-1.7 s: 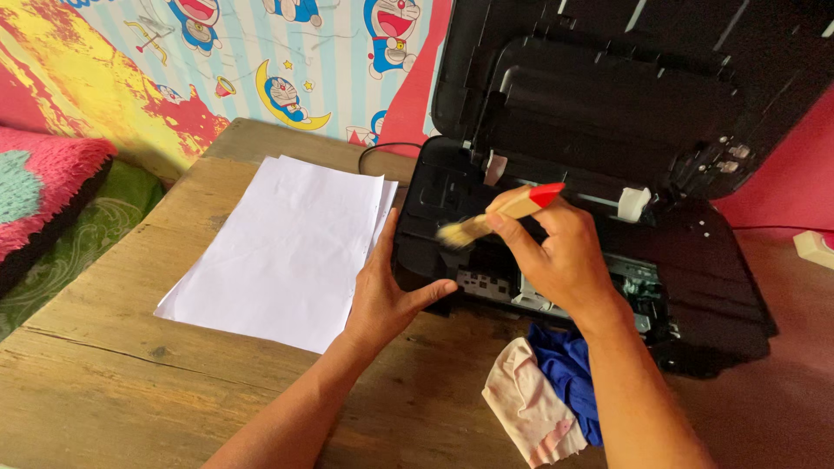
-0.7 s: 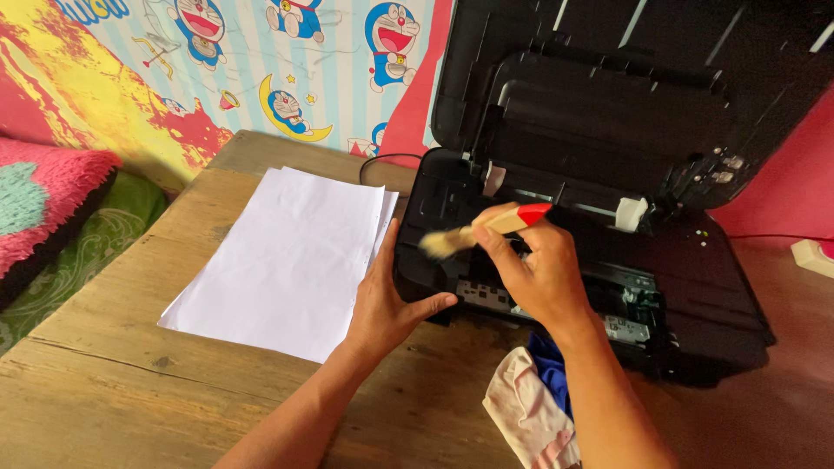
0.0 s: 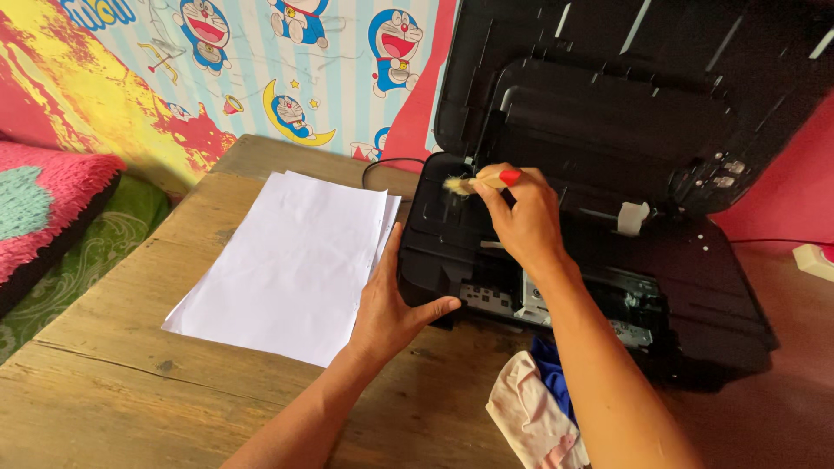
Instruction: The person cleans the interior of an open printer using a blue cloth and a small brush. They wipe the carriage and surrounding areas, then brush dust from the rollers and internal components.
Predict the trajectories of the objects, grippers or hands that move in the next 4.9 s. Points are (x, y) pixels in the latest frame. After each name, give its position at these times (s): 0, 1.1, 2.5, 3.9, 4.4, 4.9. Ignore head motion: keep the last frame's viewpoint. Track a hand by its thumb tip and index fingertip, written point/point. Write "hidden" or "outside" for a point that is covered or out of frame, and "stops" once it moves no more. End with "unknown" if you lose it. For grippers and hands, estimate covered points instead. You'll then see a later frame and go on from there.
wooden brush with red tip: (483, 181) (478, 233) (491, 171) (813, 274) (741, 260) (783, 270)
left hand: (460, 306)/(394, 223) (462, 304)/(394, 220) (462, 307)/(439, 241) (628, 317)/(600, 253) (645, 339)/(617, 265) (625, 343)/(618, 268)
right hand: (479, 182)/(481, 180) (476, 235)/(476, 234) (489, 169)/(493, 171) (797, 266)/(816, 275) (736, 263)/(741, 266) (774, 277)/(804, 287)

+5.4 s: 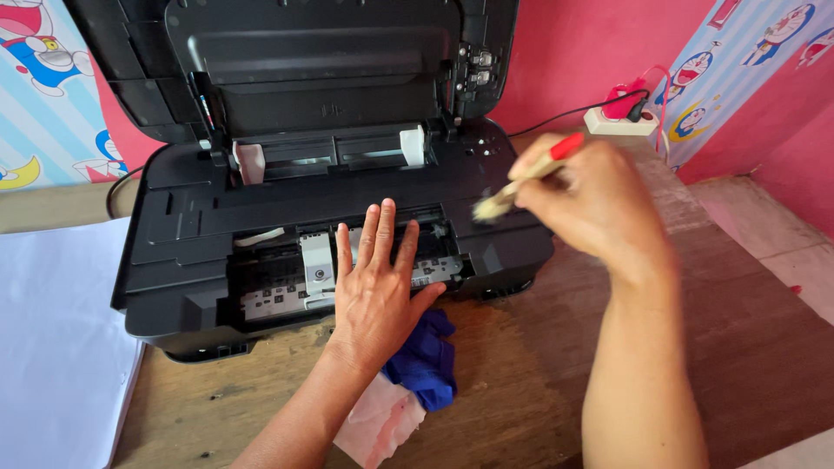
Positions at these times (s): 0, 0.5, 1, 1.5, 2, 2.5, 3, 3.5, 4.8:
wooden brush with red tip: (528, 176) (517, 181) (590, 154) (549, 179) (567, 177) (566, 140) (508, 148) (532, 138) (513, 128)
left hand: (444, 288)/(413, 221) (445, 289)/(415, 224) (445, 287)/(414, 227) (444, 287)/(415, 227) (446, 288)/(416, 231) (445, 289)/(421, 234) stops
right hand: (526, 192)/(522, 177) (515, 197)/(517, 189) (583, 150)/(579, 151) (546, 190)/(550, 182) (560, 179)/(556, 179) (565, 140)/(555, 129) (509, 153)/(503, 144) (526, 140)/(526, 129) (509, 126)/(508, 116)

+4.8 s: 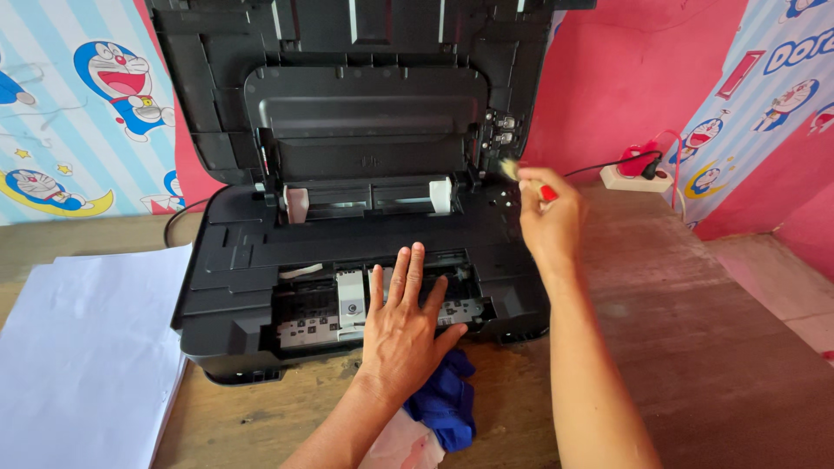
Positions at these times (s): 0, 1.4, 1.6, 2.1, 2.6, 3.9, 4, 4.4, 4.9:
wooden brush with red tip: (528, 182) (446, 197) (390, 205) (351, 205) (358, 207) (332, 337) (365, 386) (403, 450) (431, 447)
blue cloth: (447, 400) (447, 400) (447, 400) (447, 400) (447, 400) (447, 400) (447, 400) (446, 383) (395, 369)
left hand: (464, 328)/(441, 278) (429, 302)/(406, 243) (402, 284)/(364, 225) (399, 284)/(358, 227) (405, 298)/(358, 226) (374, 335)/(363, 291) (388, 374)/(382, 344) (427, 415)/(427, 364) (355, 395)/(362, 357)
right hand: (524, 180)/(523, 172) (467, 191)/(465, 182) (421, 202)/(419, 190) (404, 208)/(399, 194) (410, 206)/(408, 191) (451, 258)/(443, 247) (475, 281)/(467, 273) (466, 352)/(457, 338) (469, 406)/(441, 350)

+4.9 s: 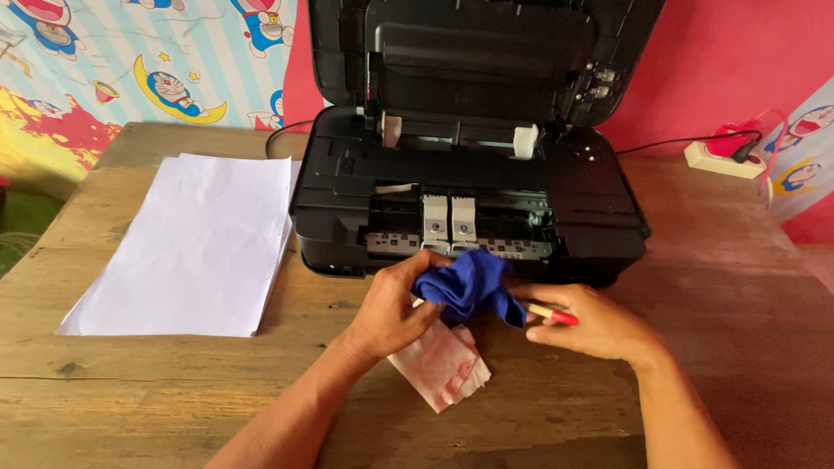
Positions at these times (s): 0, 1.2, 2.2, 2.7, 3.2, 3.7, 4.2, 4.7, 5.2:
blue cloth: (470, 287) (495, 303) (502, 295) (528, 289) (601, 210) (615, 202) (613, 196) (611, 178) (601, 186)
left hand: (432, 302)/(444, 270) (467, 298)/(472, 262) (488, 321)/(456, 238) (471, 298)/(453, 231) (470, 292)/(477, 251) (448, 274)/(443, 228) stops
right hand: (529, 336)/(509, 286) (527, 299)/(511, 287) (523, 270)/(510, 255) (532, 263)/(529, 235) (580, 224)/(578, 201) (593, 194)/(601, 175) (583, 181)/(594, 164) (597, 165)/(599, 148) (562, 175)/(574, 158)

